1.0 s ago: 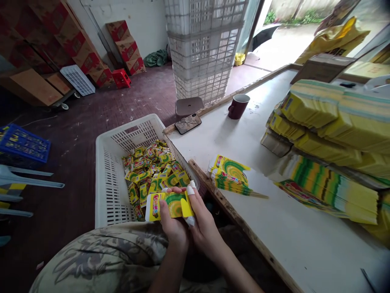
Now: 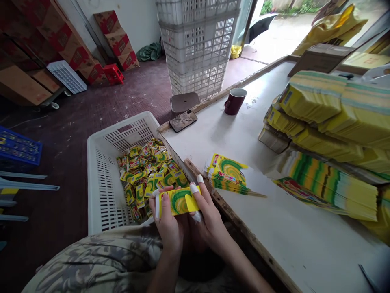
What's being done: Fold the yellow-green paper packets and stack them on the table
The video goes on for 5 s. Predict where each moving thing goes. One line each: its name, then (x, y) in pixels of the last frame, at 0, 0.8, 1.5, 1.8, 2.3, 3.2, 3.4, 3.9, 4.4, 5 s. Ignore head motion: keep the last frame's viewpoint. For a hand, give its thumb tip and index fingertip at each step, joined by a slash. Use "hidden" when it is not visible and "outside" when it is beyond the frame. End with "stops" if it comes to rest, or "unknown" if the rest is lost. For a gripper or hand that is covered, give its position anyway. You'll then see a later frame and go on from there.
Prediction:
yellow-green paper packet: (179, 202) (179, 207) (184, 210) (178, 208) (179, 211) (145, 188) hidden hidden hidden hidden
yellow-green paper packet: (229, 169) (229, 169) (229, 169) (229, 169) (229, 169) (229, 169) (227, 169) (179, 206) (186, 203) (189, 214)
left hand: (166, 192)/(164, 192) (164, 195)/(168, 195) (173, 199)/(174, 198) (167, 201)/(166, 199) (169, 204)/(168, 202) (126, 202)/(145, 186) (163, 192)/(174, 188) (161, 215)/(177, 189) unknown
right hand: (192, 209)/(192, 186) (193, 219)/(187, 212) (202, 200)/(201, 181) (199, 203)/(199, 183) (199, 200)/(189, 190) (231, 187)/(237, 175) (247, 188)/(243, 172) (201, 223)/(200, 196) (194, 216)/(193, 203) (198, 231)/(188, 226)

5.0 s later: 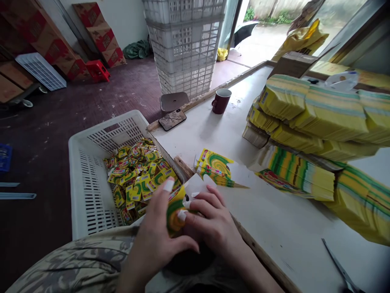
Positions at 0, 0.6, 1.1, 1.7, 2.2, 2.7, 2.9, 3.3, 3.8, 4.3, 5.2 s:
yellow-green paper packet: (180, 208) (193, 213) (186, 205) (188, 207) (188, 207) (186, 211) (187, 211) (189, 207) (192, 207) (191, 205) hidden
yellow-green paper packet: (215, 163) (215, 163) (215, 163) (215, 163) (215, 163) (215, 163) (215, 163) (215, 163) (215, 163) (215, 163) (173, 198)
left hand: (190, 233)/(169, 184) (198, 223)/(191, 199) (188, 215)/(182, 193) (190, 219)/(185, 195) (190, 217)/(184, 196) (188, 221)/(183, 199) (188, 221)/(183, 199) (188, 215)/(183, 196) (190, 215)/(186, 196) (187, 210)/(178, 192) (163, 206)/(180, 183)
right hand: (188, 222)/(178, 218) (189, 207)/(184, 192) (195, 209)/(192, 185) (195, 214)/(189, 205) (197, 217)/(191, 207) (197, 222)/(189, 213) (197, 219)/(188, 213) (195, 215)/(194, 190) (199, 210)/(198, 185) (202, 201)/(203, 181) (196, 211)/(195, 191)

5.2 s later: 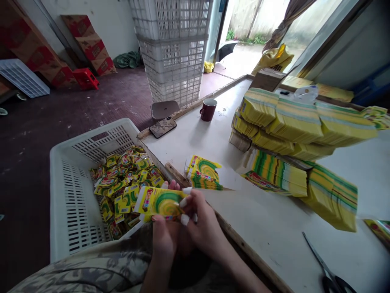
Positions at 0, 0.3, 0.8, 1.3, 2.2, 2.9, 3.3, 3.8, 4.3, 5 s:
yellow-green paper packet: (163, 203) (149, 208) (172, 197) (180, 214) (187, 212) (176, 211) (177, 214) (178, 211) hidden hidden
left hand: (152, 213)/(171, 189) (136, 205)/(161, 195) (165, 196)/(167, 196) (182, 248)/(170, 203) (190, 224)/(183, 203) (177, 219)/(171, 201) (179, 224)/(173, 203) (180, 221)/(175, 203) (163, 202)/(146, 185) (175, 208)/(170, 196)
right hand: (186, 216)/(185, 196) (168, 236)/(164, 215) (186, 208)/(181, 212) (193, 214)/(185, 211) (184, 201)/(177, 196) (184, 220)/(176, 201) (189, 219)/(178, 213) (183, 218)/(179, 193) (223, 183)/(217, 169) (225, 184)/(220, 168)

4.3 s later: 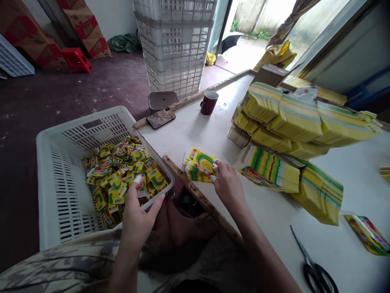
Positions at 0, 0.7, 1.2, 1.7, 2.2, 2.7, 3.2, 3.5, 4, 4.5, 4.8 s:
yellow-green paper packet: (203, 162) (205, 161) (201, 162) (145, 205) (165, 196) (179, 206) (185, 201) (185, 204) (182, 204) (176, 207) (175, 203)
left hand: (160, 194)/(142, 177) (172, 200)/(167, 188) (185, 207)/(177, 186) (124, 200)/(148, 193) (126, 200)/(138, 182) (184, 215)/(174, 190) (188, 215)/(181, 186) (185, 216)/(180, 192) (181, 212)/(176, 190) (182, 216)/(171, 190) (178, 214)/(169, 187)
right hand: (221, 177)/(215, 163) (223, 178)/(218, 162) (211, 183)/(215, 162) (159, 232)/(155, 207) (196, 197)/(179, 193) (191, 199)/(200, 170) (194, 189)/(179, 180) (184, 193)/(177, 180) (189, 205)/(179, 183) (190, 210)/(178, 211) (186, 210)/(174, 204)

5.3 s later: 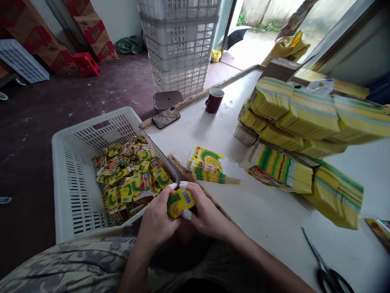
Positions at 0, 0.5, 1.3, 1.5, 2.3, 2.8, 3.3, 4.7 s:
yellow-green paper packet: (208, 159) (208, 159) (157, 196) (165, 193) (186, 200) (183, 204) (179, 210) (134, 179)
left hand: (179, 211)/(173, 187) (172, 194)/(158, 177) (136, 199)/(162, 188) (157, 193)/(157, 192) (192, 210)/(176, 186) (189, 208)/(176, 187) (190, 214)/(181, 191) (151, 185)/(119, 173)
right hand: (182, 214)/(180, 187) (227, 174)/(221, 161) (170, 216)/(169, 199) (181, 202)/(177, 199) (194, 190)/(186, 178) (190, 191)/(184, 189) (185, 216)/(173, 189) (182, 198)/(183, 171)

